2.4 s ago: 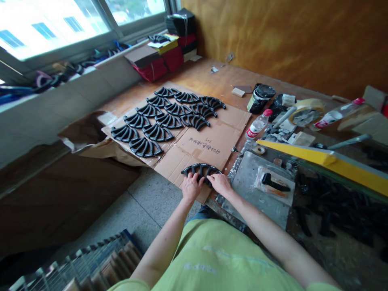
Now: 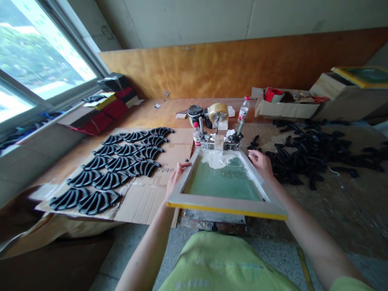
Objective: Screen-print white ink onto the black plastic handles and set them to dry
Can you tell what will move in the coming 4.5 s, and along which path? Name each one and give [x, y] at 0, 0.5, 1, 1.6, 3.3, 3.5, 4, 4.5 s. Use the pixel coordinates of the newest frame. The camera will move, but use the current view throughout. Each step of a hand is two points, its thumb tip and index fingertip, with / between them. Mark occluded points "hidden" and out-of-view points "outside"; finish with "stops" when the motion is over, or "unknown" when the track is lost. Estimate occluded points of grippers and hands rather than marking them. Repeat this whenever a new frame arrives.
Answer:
screen-printing frame with green mesh: [222, 181] [221, 192] [221, 191] [227, 173] [220, 188] [220, 190] stops
small wooden squeegee: [219, 143] [218, 157] [216, 166] [217, 143] [217, 143] [217, 143] [215, 172] [213, 154]
left hand: [181, 165]/[190, 166] [194, 183]/[193, 178] [194, 183]/[193, 178] [182, 157]/[189, 157] [183, 169]/[191, 170] [194, 184]/[191, 176] [195, 186]/[192, 181] [192, 182]/[190, 176]
right hand: [247, 156]/[244, 150] [220, 160]/[219, 159] [223, 172]/[220, 173] [246, 144]/[246, 141] [244, 167]/[239, 165] [232, 154]/[230, 144] [224, 176]/[222, 178] [217, 160]/[211, 150]

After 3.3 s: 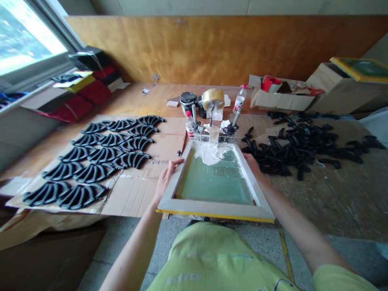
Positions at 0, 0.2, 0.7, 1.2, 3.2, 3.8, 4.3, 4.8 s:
screen-printing frame with green mesh: [213, 179] [211, 181] [211, 181] [210, 183] [214, 177] [211, 181] [211, 181] [215, 167]
small wooden squeegee: [214, 135] [214, 135] [209, 168] [206, 146] [210, 135] [212, 158] [211, 168] [213, 128]
left hand: [174, 162]/[183, 162] [186, 178]/[183, 169] [187, 179]/[185, 173] [184, 176]/[182, 169] [173, 160]/[183, 160] [187, 178]/[185, 171] [187, 178]/[185, 172] [166, 146]/[180, 145]
right hand: [238, 159]/[233, 157] [226, 146]/[225, 135] [218, 168]/[215, 170] [210, 152]/[204, 142] unknown

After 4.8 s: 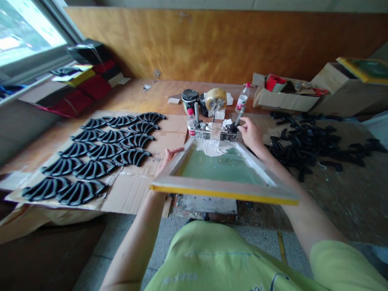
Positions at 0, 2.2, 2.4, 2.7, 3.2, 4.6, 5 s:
screen-printing frame with green mesh: [218, 168] [228, 144] stops
white tissue: hidden [250, 139] [232, 155] [195, 186] [195, 191] [257, 176] [231, 178]
left hand: [168, 145]/[182, 144] [198, 186]/[195, 183] [192, 198]/[190, 192] [190, 199]/[188, 191] [189, 199]/[188, 191] [190, 177]/[191, 176] [164, 189]/[158, 189]
right hand: [237, 130]/[238, 123] [253, 137]/[252, 135] unknown

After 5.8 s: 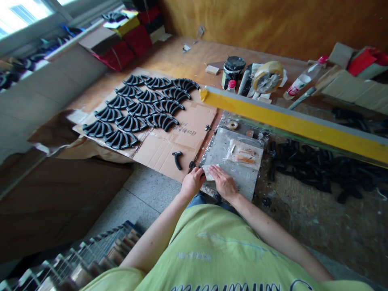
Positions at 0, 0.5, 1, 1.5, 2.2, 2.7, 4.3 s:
curved black plastic handle: [196, 162] [207, 173] [208, 173] [219, 176] [260, 179] [275, 175] hidden
white tissue: [210, 171] [213, 181] [222, 185] [237, 174] [295, 171] [312, 105] [308, 106]
left hand: [204, 177]/[204, 177] [204, 177]/[205, 176] [205, 177]/[205, 175] [222, 180]/[221, 179] [260, 180]/[259, 179] [278, 175]/[271, 175] [286, 178]/[279, 162]
right hand: [217, 178]/[207, 169] [220, 184]/[210, 176] [228, 185]/[219, 179] [230, 176]/[232, 168] [280, 168]/[283, 163] [300, 120]/[301, 115] [333, 169]/[339, 166]

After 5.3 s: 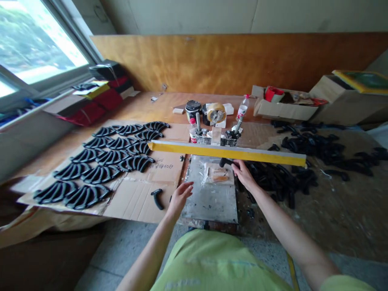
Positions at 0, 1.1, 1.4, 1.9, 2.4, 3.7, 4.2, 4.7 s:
screen-printing frame with green mesh: [223, 152] [214, 182] [213, 189] [212, 188] [212, 189] [219, 152] [219, 152] [214, 180]
small wooden squeegee: [216, 136] [216, 136] [215, 148] [212, 167] [213, 176] [215, 137] stops
curved black plastic handle: [229, 162] hidden hidden hidden hidden [148, 200] [151, 195] [151, 195]
left hand: [193, 186]/[194, 183] [175, 164]/[184, 166] [188, 183]/[185, 174] [188, 183]/[187, 177] [188, 182]/[187, 177] [152, 199]/[155, 208] [162, 166]/[164, 170] [175, 163]/[185, 165]
right hand: [232, 167]/[231, 163] [245, 162]/[240, 159] [216, 152]/[214, 143] [217, 169]/[215, 170] [217, 177]/[213, 178] [252, 168]/[250, 166] [229, 172]/[225, 167] [230, 167]/[227, 158]

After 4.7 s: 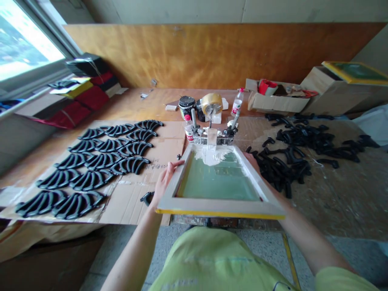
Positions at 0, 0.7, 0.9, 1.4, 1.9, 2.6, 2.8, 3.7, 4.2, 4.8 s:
screen-printing frame with green mesh: [215, 178] [212, 185] [212, 185] [214, 185] [222, 150] [222, 150] [222, 150] [213, 185] stops
small wooden squeegee: [212, 137] [212, 171] [211, 162] [212, 136] [212, 136] [212, 136] [212, 136] [212, 136] [208, 171] [206, 144]
curved black plastic handle: hidden hidden hidden hidden [212, 168] [162, 195] [148, 202] [142, 202] stops
left hand: [173, 163]/[183, 164] [187, 182]/[186, 176] [187, 182]/[186, 176] [178, 169]/[184, 167] [194, 167]/[200, 168] unknown
right hand: [228, 163]/[225, 154] [219, 172]/[216, 174] [217, 167]/[214, 168] [219, 140]/[216, 128] [217, 174]/[216, 170] [253, 164]/[251, 160] [248, 157]/[248, 152] [233, 146]/[234, 137] [218, 171]/[215, 173] [213, 146]/[209, 134]

